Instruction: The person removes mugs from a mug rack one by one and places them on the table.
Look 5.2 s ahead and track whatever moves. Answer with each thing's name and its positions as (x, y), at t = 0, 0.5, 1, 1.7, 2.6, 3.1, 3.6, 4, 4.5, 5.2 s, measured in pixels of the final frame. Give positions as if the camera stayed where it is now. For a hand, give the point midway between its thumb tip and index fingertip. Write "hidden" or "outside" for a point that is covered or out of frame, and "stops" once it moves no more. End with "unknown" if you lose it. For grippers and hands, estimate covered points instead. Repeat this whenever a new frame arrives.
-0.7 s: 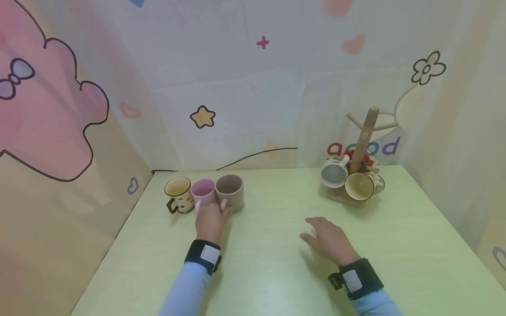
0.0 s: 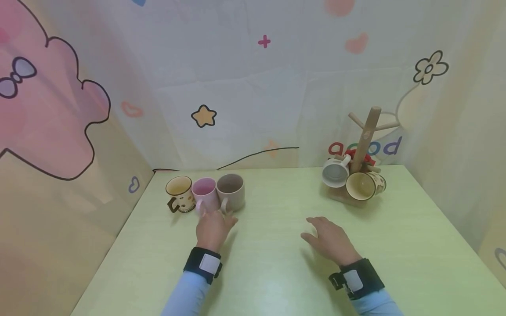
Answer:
left hand: (236, 219) (245, 223) (251, 226) (253, 228) (251, 230) stops
right hand: (306, 223) (307, 222) (309, 220) (330, 212) (371, 195) (366, 188) (362, 188) (362, 188) stops

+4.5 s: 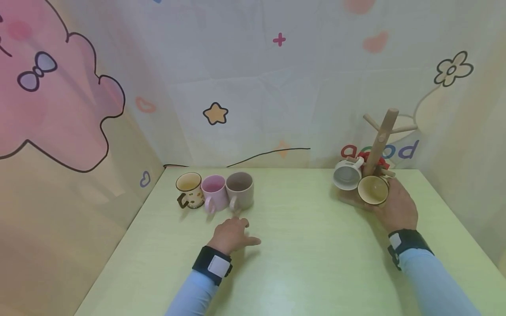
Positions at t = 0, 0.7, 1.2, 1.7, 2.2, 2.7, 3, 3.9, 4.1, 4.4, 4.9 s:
tall cream patterned mug: (374, 190) (373, 190) (375, 190) (377, 191) (384, 192) (391, 196) (384, 198) (345, 217) (338, 222) (326, 230) (306, 249)
left hand: (257, 230) (258, 231) (258, 231) (260, 232) (261, 232) (262, 233) (262, 232) (263, 232) (264, 232) (268, 231) (273, 228)
right hand: (372, 191) (370, 191) (372, 193) (374, 193) (380, 191) (385, 195) (378, 196) (345, 206) (337, 210) (325, 217) (308, 236)

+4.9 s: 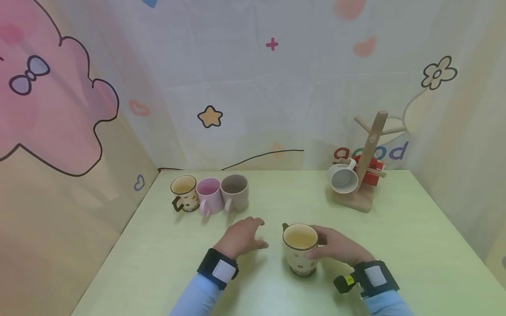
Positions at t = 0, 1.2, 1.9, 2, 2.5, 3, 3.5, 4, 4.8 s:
tall cream patterned mug: (300, 249) (295, 261) (301, 254) (301, 251) (299, 246) (297, 239) (285, 228) (263, 223) (223, 218)
left hand: (268, 229) (280, 246) (284, 247) (285, 246) (284, 241) (283, 234) (274, 224) (256, 222) (219, 220)
right hand: (303, 236) (296, 245) (302, 234) (303, 232) (307, 224) (307, 219) (312, 214) (321, 220) (327, 221)

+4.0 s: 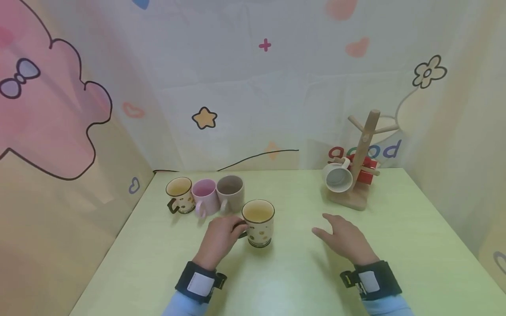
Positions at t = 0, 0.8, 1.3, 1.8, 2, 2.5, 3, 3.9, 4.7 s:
tall cream patterned mug: (259, 223) (218, 219) (194, 220) (168, 220) (166, 221) stops
left hand: (252, 222) (215, 221) (191, 221) (167, 223) (166, 224) (167, 226) (166, 230) (179, 216) (237, 216)

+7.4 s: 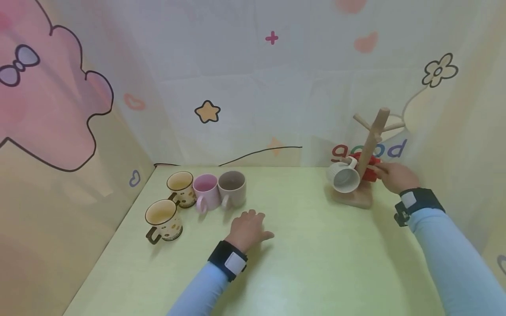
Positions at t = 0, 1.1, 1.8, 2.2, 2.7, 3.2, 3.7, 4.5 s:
right hand: (368, 170) (373, 167) (372, 167) (350, 166) (346, 171) (351, 172) (349, 175) (353, 173)

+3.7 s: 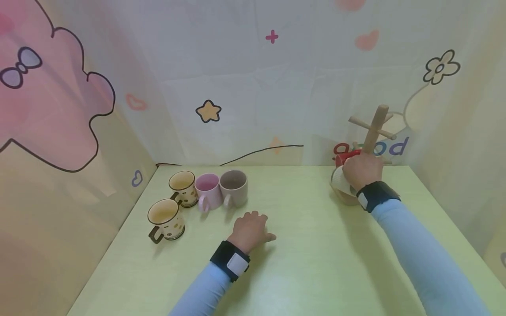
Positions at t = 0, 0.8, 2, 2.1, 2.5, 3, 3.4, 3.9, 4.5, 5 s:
white ribbed mug: (342, 180) (350, 181) (357, 182) (357, 182) (361, 182) (361, 182) (364, 181) (364, 181) stops
right hand: (351, 174) (355, 172) (362, 170) (362, 170) (369, 168) (375, 184) (365, 188) (363, 180) stops

